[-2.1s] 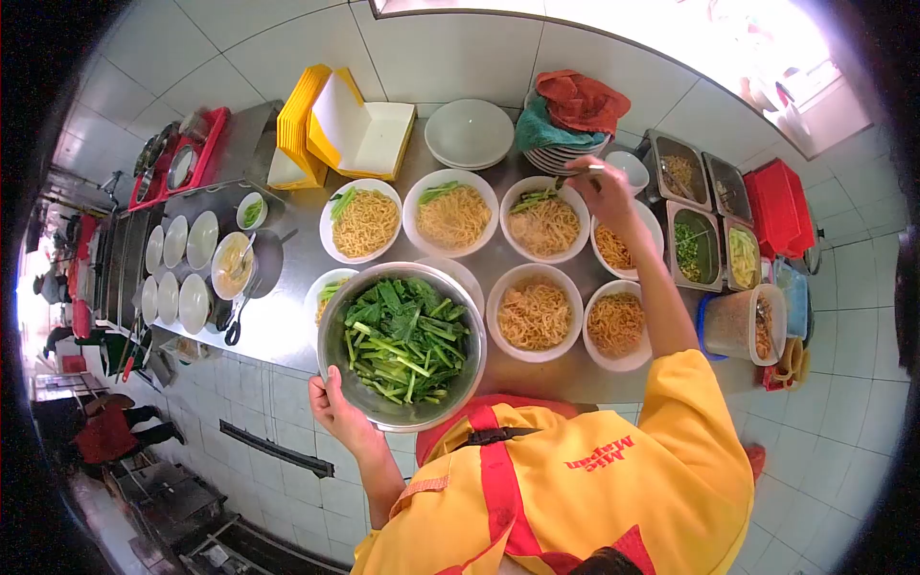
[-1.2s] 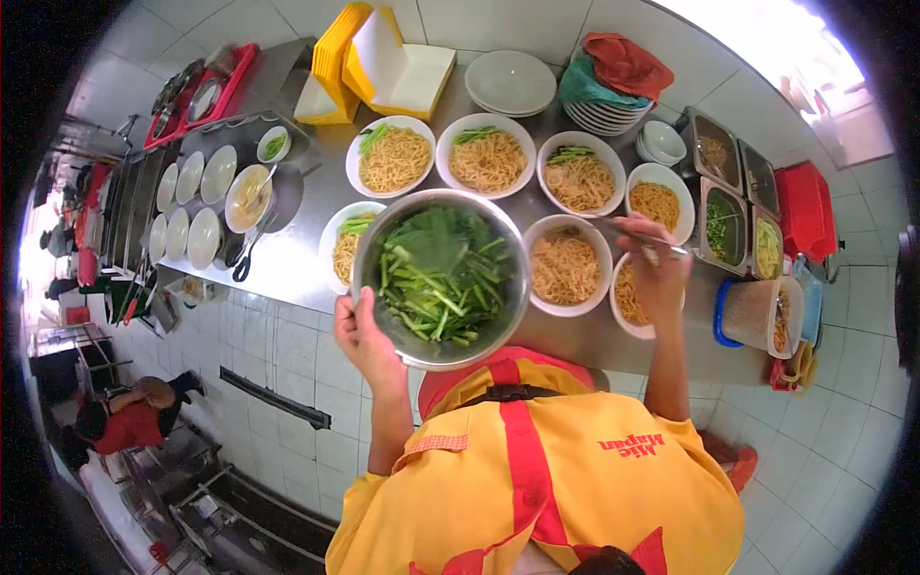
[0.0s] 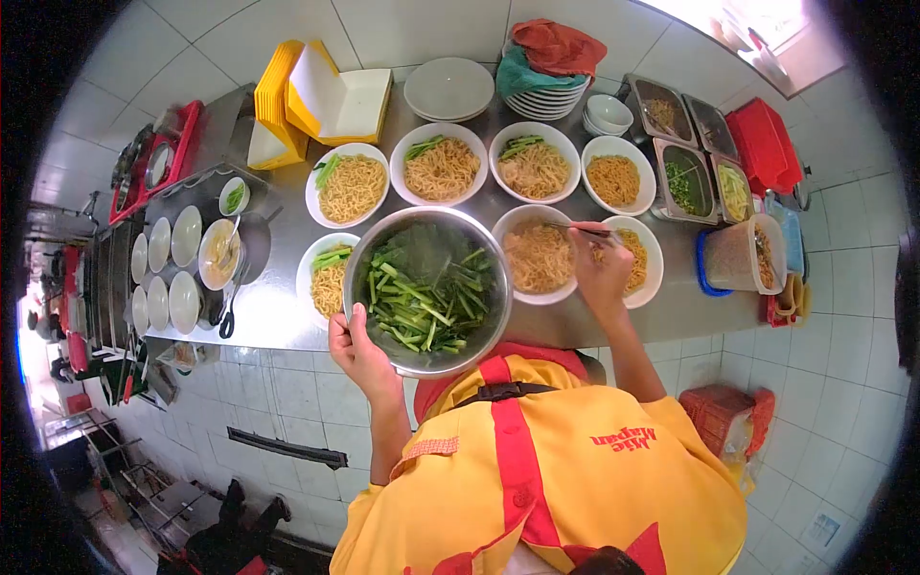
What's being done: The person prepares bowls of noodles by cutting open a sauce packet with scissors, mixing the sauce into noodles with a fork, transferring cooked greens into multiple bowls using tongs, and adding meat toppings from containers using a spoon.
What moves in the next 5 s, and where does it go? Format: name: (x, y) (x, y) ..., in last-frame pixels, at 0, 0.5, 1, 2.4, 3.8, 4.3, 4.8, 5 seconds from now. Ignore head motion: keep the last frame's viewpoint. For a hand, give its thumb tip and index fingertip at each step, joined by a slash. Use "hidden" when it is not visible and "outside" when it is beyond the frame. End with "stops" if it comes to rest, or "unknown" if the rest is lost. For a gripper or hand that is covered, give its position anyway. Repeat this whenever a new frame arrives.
steel bowl of cooked greens: (427, 292) (426, 289) (432, 283) (425, 280) (414, 281) (411, 279) (421, 274) (421, 274)
metal tongs: (586, 234) (614, 228) (482, 310) (560, 265) (478, 288) (432, 277) (616, 210) (615, 215)
left hand: (355, 305)/(357, 335) (351, 302)/(353, 331) (370, 296)/(373, 322) (362, 297)/(368, 321) (358, 302)/(367, 311) (356, 296)/(361, 319) (354, 294)/(361, 313) (352, 292)/(356, 321)
right hand: (573, 233)/(577, 228) (608, 223)/(617, 219) (465, 317)/(476, 295) (553, 253)/(565, 244) (457, 296)/(460, 282) (414, 291)/(416, 272) (630, 200)/(624, 199) (616, 211)/(615, 210)

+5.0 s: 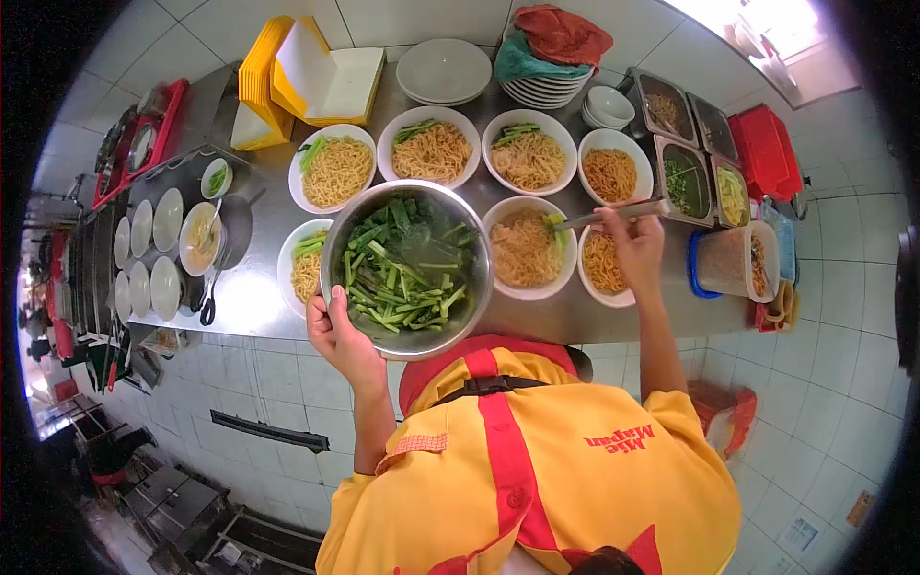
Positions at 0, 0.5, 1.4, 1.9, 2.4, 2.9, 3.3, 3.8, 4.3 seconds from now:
metal tongs: (612, 214) (601, 211) (586, 231) (474, 269) (592, 217) (507, 246) (577, 237) (589, 243) (590, 227)
clump of leafy greens: hidden hidden hidden hidden hidden hidden (437, 209) (548, 232) (548, 228)
right hand: (615, 210)/(613, 210) (589, 209)/(595, 211) (578, 227)/(580, 227) (450, 273)/(455, 257) (630, 208)/(622, 205) (492, 242)/(500, 231) (602, 224)/(604, 212) (595, 247)/(598, 240) (585, 229)/(590, 225)

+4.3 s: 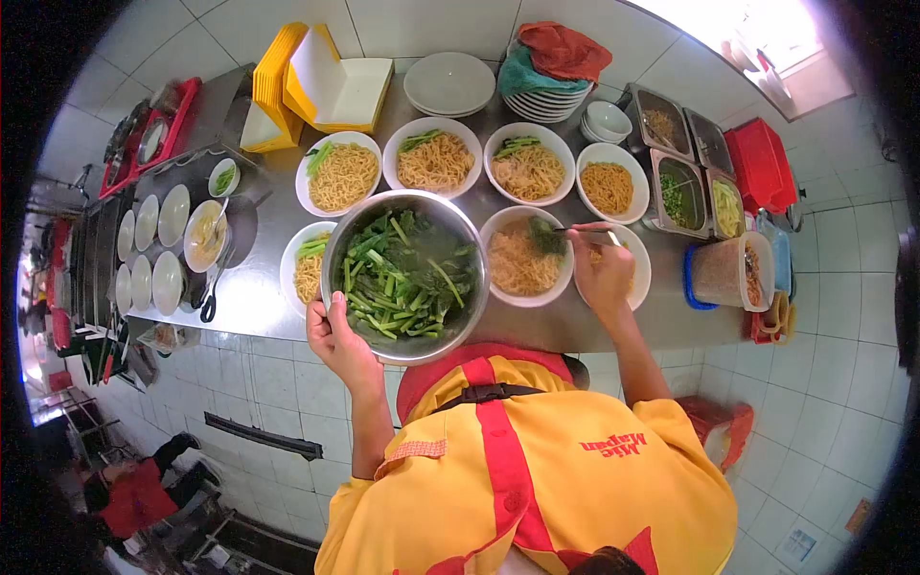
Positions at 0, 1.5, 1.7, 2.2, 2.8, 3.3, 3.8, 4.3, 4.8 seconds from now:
metal tongs: (585, 234) (522, 208) (521, 229) (527, 228) (596, 98) (572, 118) (571, 117) (562, 124) (559, 129)
clump of leafy greens: hidden hidden hidden (432, 249) (498, 130) (512, 134) stops
right hand: (580, 235)/(585, 232) (517, 203)/(522, 202) (504, 233)/(514, 225) (506, 229)/(512, 231) (597, 88)/(593, 88) (562, 117)/(562, 111) (562, 121)/(561, 118) (549, 127)/(551, 120) (546, 131)/(546, 127)

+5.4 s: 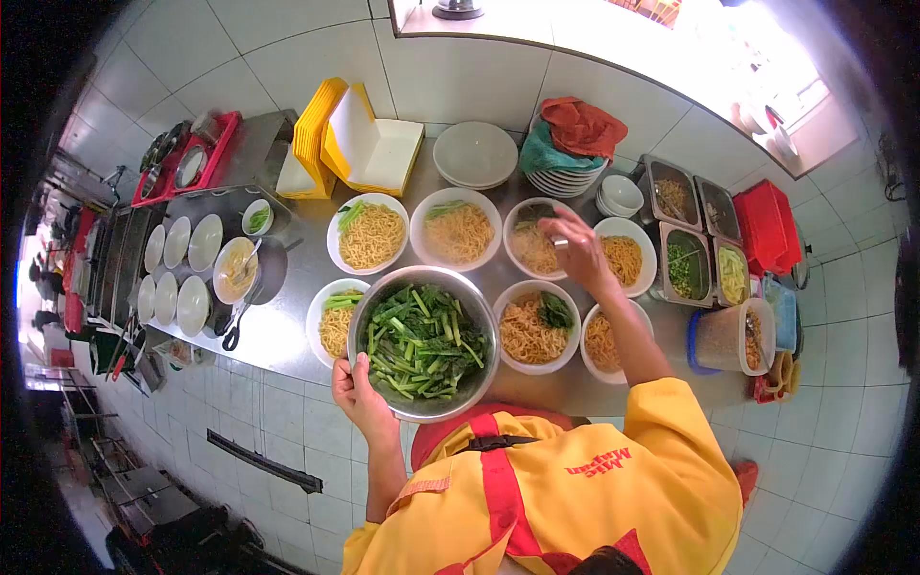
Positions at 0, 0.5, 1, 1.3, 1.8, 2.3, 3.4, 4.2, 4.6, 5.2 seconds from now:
steel bowl of cooked greens: (424, 344) (424, 343) (422, 343) (422, 343) (423, 343) (420, 344) (421, 343) (390, 363) (386, 352) (334, 299)
metal tongs: (555, 234) (565, 217) (578, 216) (589, 216) (583, 206) (585, 199) (628, 203) (477, 210) (473, 292) (397, 275)
left hand: (359, 356)/(358, 381) (359, 354)/(353, 380) (359, 354)/(358, 380) (358, 355)/(356, 381) (358, 354)/(355, 381) (357, 356)/(354, 382) (356, 353)/(356, 380) (330, 382)/(333, 408) (332, 376)/(326, 363) (292, 308)/(282, 312)
right hand: (560, 242)/(550, 228) (553, 217)/(554, 211) (573, 222)/(573, 219) (584, 219)/(585, 216) (572, 207)/(577, 203) (576, 195)/(578, 196) (639, 199)/(639, 198) (460, 217)/(455, 206) (470, 298)/(468, 279) (406, 267)/(411, 261)

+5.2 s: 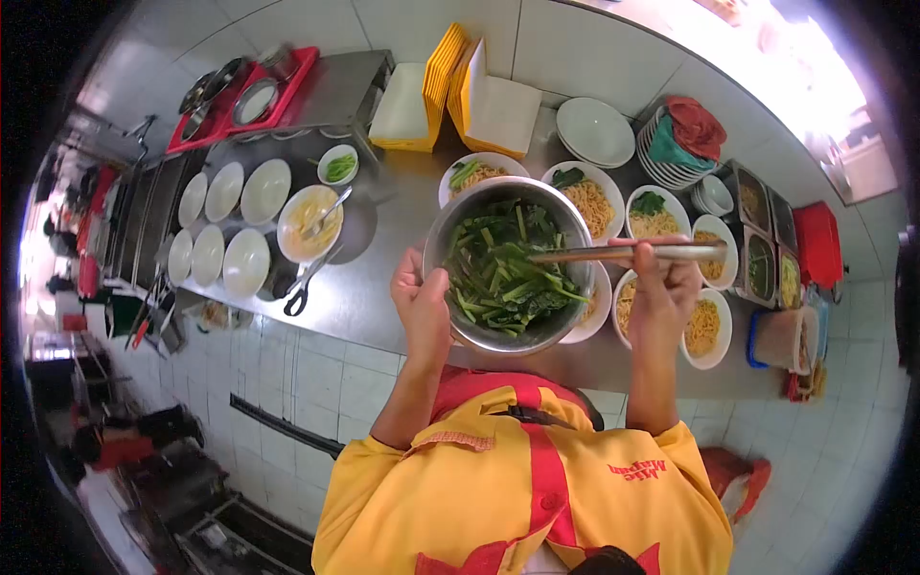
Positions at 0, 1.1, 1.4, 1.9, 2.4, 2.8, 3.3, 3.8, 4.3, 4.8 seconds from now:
steel bowl of cooked greens: (509, 266) (425, 262) (427, 261) (429, 252) (402, 249) (383, 251) (392, 250) stops
metal tongs: (628, 253) (619, 177) (632, 182) (496, 233) (515, 156) (444, 196) (476, 172) (456, 168) (458, 194) (429, 218)
left hand: (444, 272)/(434, 277) (363, 290)/(351, 295) (364, 288)/(350, 292) (375, 268)/(371, 265) (353, 272)/(344, 277) (337, 276)/(328, 283) (347, 271)/(336, 280) (351, 275)/(340, 284) stops
right hand: (645, 247)/(643, 241) (612, 183)/(611, 173) (617, 184)/(617, 174) (485, 237)/(486, 238) (538, 140)/(537, 138) (447, 182)/(452, 180) (473, 164)/(477, 158) (452, 170)/(458, 159) (447, 198)/(450, 188) (414, 230)/(416, 218)

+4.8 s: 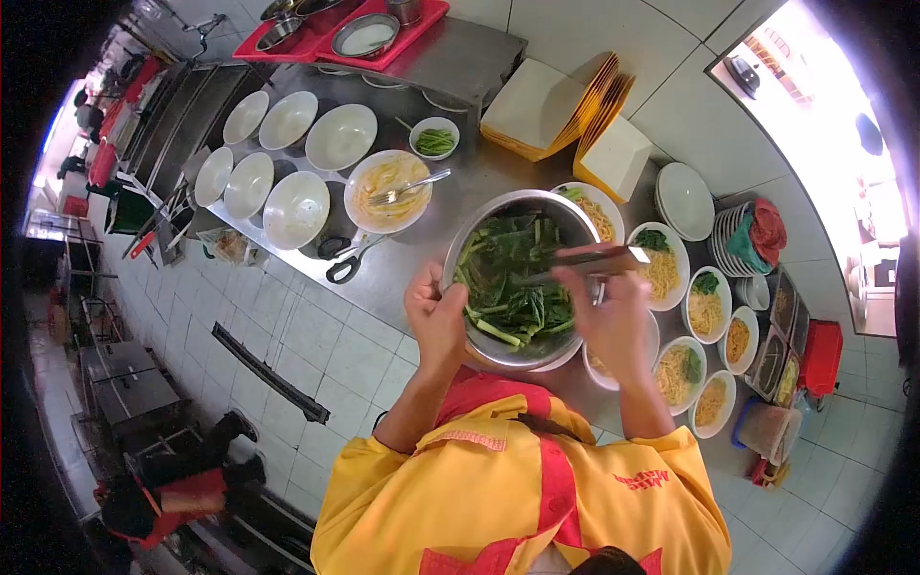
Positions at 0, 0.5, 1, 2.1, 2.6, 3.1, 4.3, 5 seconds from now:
steel bowl of cooked greens: (523, 279) (524, 279) (518, 277) (452, 271) (453, 272) (449, 275) (468, 275) (470, 276)
metal tongs: (585, 266) (626, 244) (659, 273) (604, 196) (616, 195) (619, 214) (596, 264) (688, 222)
left hand: (459, 288)/(449, 287) (460, 288)/(450, 287) (453, 282)/(444, 288) (386, 298)/(373, 303) (386, 299)/(378, 298) (386, 301)/(374, 304) (408, 289)/(398, 300) (410, 293)/(400, 296)
right hand: (566, 272)/(570, 259) (612, 247)/(623, 236) (647, 260)/(652, 258) (594, 203)/(588, 199) (612, 191)/(619, 190) (617, 210)/(626, 214) (594, 263)/(601, 252) (703, 216)/(704, 211)

